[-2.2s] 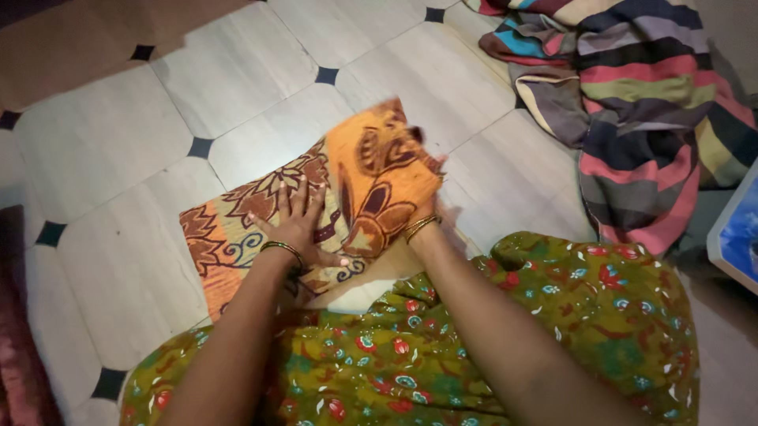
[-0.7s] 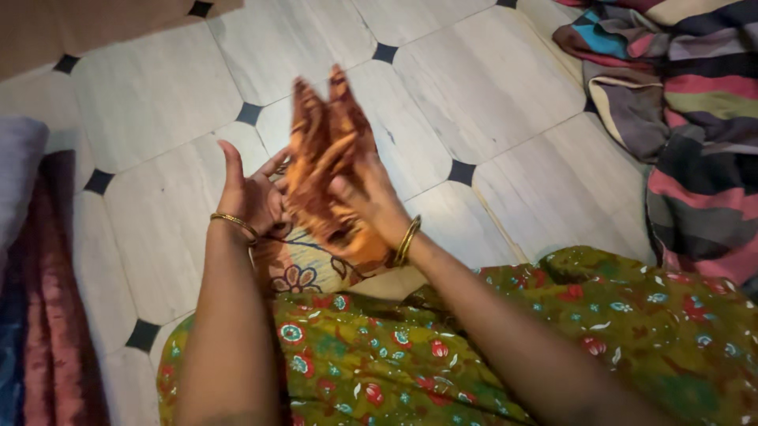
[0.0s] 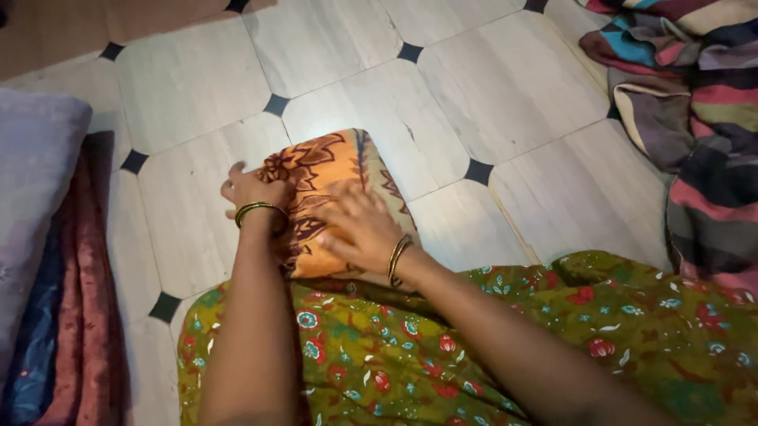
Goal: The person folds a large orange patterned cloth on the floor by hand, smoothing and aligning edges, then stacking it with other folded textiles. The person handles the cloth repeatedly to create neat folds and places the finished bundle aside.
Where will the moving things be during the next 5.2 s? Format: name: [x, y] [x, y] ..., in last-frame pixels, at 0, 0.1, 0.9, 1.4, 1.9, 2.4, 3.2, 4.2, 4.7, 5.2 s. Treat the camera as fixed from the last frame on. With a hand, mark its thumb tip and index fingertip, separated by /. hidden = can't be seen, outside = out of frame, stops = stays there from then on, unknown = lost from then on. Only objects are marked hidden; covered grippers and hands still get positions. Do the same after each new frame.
orange patterned cloth: [328, 195] [327, 201] [386, 205] [386, 203] [397, 200] [392, 192] [397, 190] [392, 211] [399, 220] [398, 226]
left hand: [293, 179]/[270, 176] [287, 179]/[247, 176] [350, 154]/[330, 113] [399, 211]/[370, 170] [402, 220]/[393, 161] [379, 204]/[386, 137] [395, 194]/[361, 145] [399, 207]/[384, 166] [401, 213]/[388, 164] [394, 217]/[365, 171]
right hand: [318, 242]/[312, 208] [333, 234]/[335, 187] [368, 190]/[385, 142] [370, 195]/[380, 144] [403, 181]/[406, 142] [409, 184]/[434, 146] [410, 181]/[431, 138] [399, 192]/[409, 152] [405, 199]/[416, 157] [412, 208]/[429, 167]

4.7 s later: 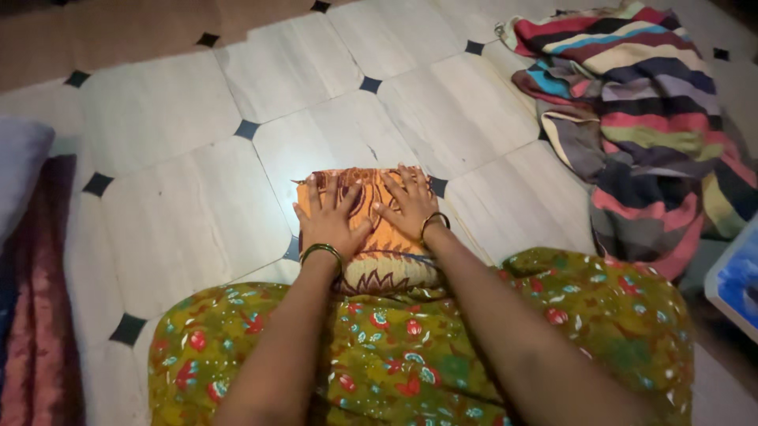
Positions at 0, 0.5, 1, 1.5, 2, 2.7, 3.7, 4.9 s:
orange patterned cloth: [370, 228] [369, 231] [368, 230] [367, 225] [367, 225] [363, 221] [358, 224] [216, 212]
left hand: [371, 221]/[359, 177] [364, 224]/[338, 183] [359, 217]/[329, 183] [354, 232]/[328, 195] [357, 226]/[328, 193] [357, 227]/[329, 195] [326, 221]/[274, 210] [69, 268]/[114, 267]
right hand: [374, 210]/[384, 173] [381, 217]/[396, 181] [388, 213]/[397, 181] [373, 236]/[377, 199] [372, 231]/[374, 197] [365, 231]/[369, 197] [368, 227]/[371, 196] [236, 209]/[247, 180]

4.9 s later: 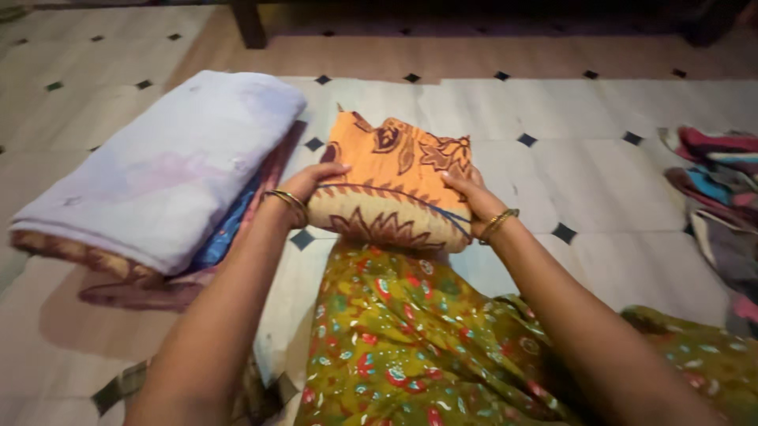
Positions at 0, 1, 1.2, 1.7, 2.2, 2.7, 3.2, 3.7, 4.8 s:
orange patterned cloth: [391, 187] [345, 223] [337, 218] [143, 112] [141, 157] [159, 148] stops
left hand: [345, 169]/[357, 182] [275, 223]/[261, 194] [261, 216]/[253, 187] [84, 159]/[76, 154] [88, 180]/[69, 200] [144, 187]/[93, 222] [414, 163]/[358, 146] [470, 259]/[466, 200] [473, 281]/[508, 230]
right hand: [443, 173]/[448, 162] [383, 191]/[390, 188] [367, 189]/[365, 178] [209, 114]/[227, 93] [207, 161]/[231, 131] [324, 184]/[335, 156] [565, 198]/[573, 180] [546, 258]/[542, 211] [648, 244]/[670, 224]

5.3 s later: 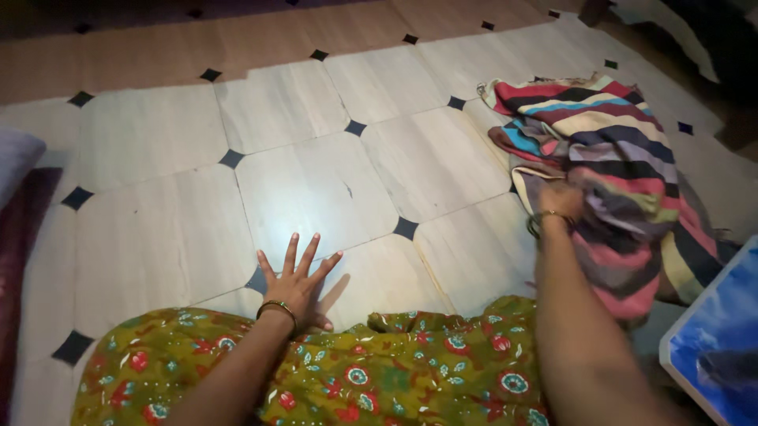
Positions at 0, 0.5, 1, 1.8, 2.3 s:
multicolored striped cloth: [604, 183] [537, 196] [527, 188] [517, 183] [506, 185]
left hand: [328, 337]/[341, 252] [322, 293]/[300, 229] [323, 283]/[312, 237] [329, 295]/[321, 238] [326, 295]/[322, 241]
right hand: [539, 174]/[558, 173] [358, 264]/[342, 229] [505, 206]/[524, 198] [379, 269]/[357, 248] [427, 266]/[419, 240]

